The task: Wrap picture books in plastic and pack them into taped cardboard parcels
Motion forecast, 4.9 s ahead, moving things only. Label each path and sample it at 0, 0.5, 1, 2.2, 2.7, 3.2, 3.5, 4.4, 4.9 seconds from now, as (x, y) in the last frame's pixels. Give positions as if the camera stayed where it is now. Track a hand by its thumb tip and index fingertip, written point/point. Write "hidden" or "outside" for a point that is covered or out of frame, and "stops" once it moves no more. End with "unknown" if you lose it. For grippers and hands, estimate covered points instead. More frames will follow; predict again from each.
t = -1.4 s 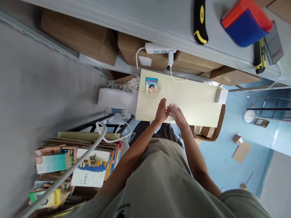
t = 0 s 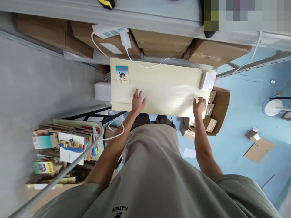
small blue picture book: (122, 75) (122, 75) (122, 75) (127, 74) (172, 93) (190, 101) (187, 101) stops
translucent plastic wrap sheet: (164, 97) (151, 96) (145, 93) (156, 96) stops
left hand: (146, 98)/(143, 91) (111, 95)/(109, 95) unknown
right hand: (194, 99)/(195, 98) (114, 88)/(113, 85) (109, 82)/(110, 81) (141, 108)/(146, 102) (190, 98)/(193, 99) (195, 108)/(193, 110) (192, 109)/(191, 110) (192, 109)/(191, 110) (195, 108)/(193, 110)

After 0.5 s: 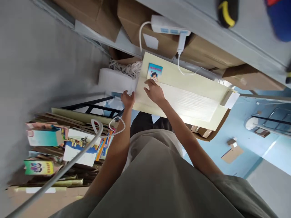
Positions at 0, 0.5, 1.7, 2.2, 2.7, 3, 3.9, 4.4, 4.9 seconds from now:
small blue picture book: (155, 72) (155, 72) (160, 75) (202, 106) (211, 114) (207, 113) (205, 113) (205, 113) (207, 111)
translucent plastic wrap sheet: (177, 102) (170, 97) (179, 102) (177, 100) (181, 102) (179, 102) (178, 103) (180, 103) (183, 104)
right hand: (146, 88)/(144, 84) (134, 77)/(134, 75) (163, 111)/(167, 106) (209, 110)/(210, 111) (210, 120)/(207, 121) (206, 119)/(204, 120) (206, 119)/(204, 120) (211, 120)/(207, 121) (206, 118)/(204, 116)

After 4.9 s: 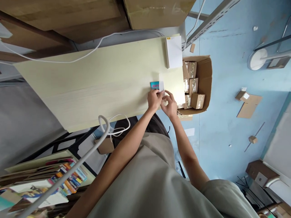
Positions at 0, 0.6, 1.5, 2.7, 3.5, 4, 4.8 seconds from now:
small blue picture book: (156, 88) (154, 87) (146, 89) (130, 96) (129, 98) stops
translucent plastic wrap sheet: (121, 97) (115, 99) (115, 99) (121, 99) (114, 106) (125, 96) (126, 90)
black and yellow utility knife: hidden hidden hidden hidden outside (133, 97) (121, 92)
left hand: (163, 91)/(162, 96) (158, 92)/(157, 90) (140, 99)/(139, 95) (122, 102)/(125, 97) (108, 91)/(109, 86) (127, 104)/(127, 104) (116, 83)/(118, 84)
right hand: (161, 98)/(161, 95) (159, 100)/(157, 98) (150, 97)/(153, 92) (138, 100)/(135, 96) outside (133, 102)/(135, 95) (125, 99)/(123, 91)

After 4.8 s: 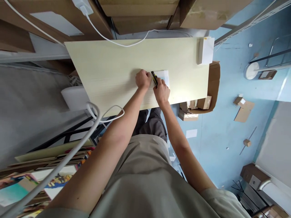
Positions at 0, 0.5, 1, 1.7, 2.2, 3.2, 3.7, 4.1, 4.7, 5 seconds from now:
translucent plastic wrap sheet: (160, 79) (162, 86) stops
black and yellow utility knife: (155, 80) (157, 99) (165, 112) (189, 94) (189, 81) (204, 53) outside outside stops
left hand: (150, 72)/(149, 74) (151, 71)/(149, 74) (155, 74)/(154, 76) (194, 82)/(186, 83) (188, 63)/(187, 64) (181, 25)/(174, 38) outside (175, 50)/(157, 64) (120, 84)/(117, 76) (71, 96)/(74, 90)
right hand: (158, 87)/(156, 80) (161, 106)/(158, 99) (167, 120)/(167, 110) (196, 103)/(192, 91) (196, 91)/(191, 76) (206, 64)/(205, 47) outside (191, 37)/(168, 43) (120, 83)/(122, 82) (55, 98)/(74, 98)

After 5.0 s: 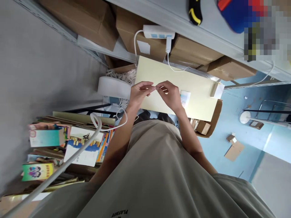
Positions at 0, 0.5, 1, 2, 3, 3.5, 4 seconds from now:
left hand: (157, 87)/(152, 84) (119, 68)/(116, 67) (132, 77)/(132, 72) (134, 73)/(133, 77) (134, 69)/(133, 73) (121, 56)/(123, 58) (135, 62)/(135, 69)
right hand: (155, 86)/(155, 88) (130, 81)/(131, 81) (127, 78)/(129, 75) (130, 74)/(131, 78) (136, 80)/(130, 72) (145, 85)/(142, 82) (170, 102)/(168, 101)

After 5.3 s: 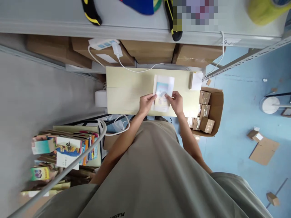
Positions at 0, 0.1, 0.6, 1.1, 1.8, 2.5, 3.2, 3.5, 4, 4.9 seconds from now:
small blue picture book: (163, 94) (157, 92) (138, 85) (118, 101) (108, 99) (118, 89) (118, 99) (120, 99) (120, 98) (109, 95)
translucent plastic wrap sheet: (163, 93) (157, 92) (138, 83) (120, 100) (110, 97) (120, 87) (120, 97) (122, 98) (121, 98) (111, 95)
left hand: (157, 94)/(157, 97) (152, 93)/(152, 95) (145, 103)/(147, 97) (116, 99)/(123, 100) (107, 100)/(114, 91) (119, 95)/(124, 93) (114, 101)/(121, 99) (117, 100)/(123, 98) (117, 99)/(123, 97) (108, 95)/(114, 96)
right hand: (166, 93)/(170, 94) (164, 92)/(167, 91) (138, 91)/(143, 95) (126, 98)/(137, 106) (114, 97)/(123, 94) (119, 97)/(128, 90) (131, 96)/(136, 97) (132, 96)/(136, 97) (136, 95)/(140, 94) (115, 91)/(123, 96)

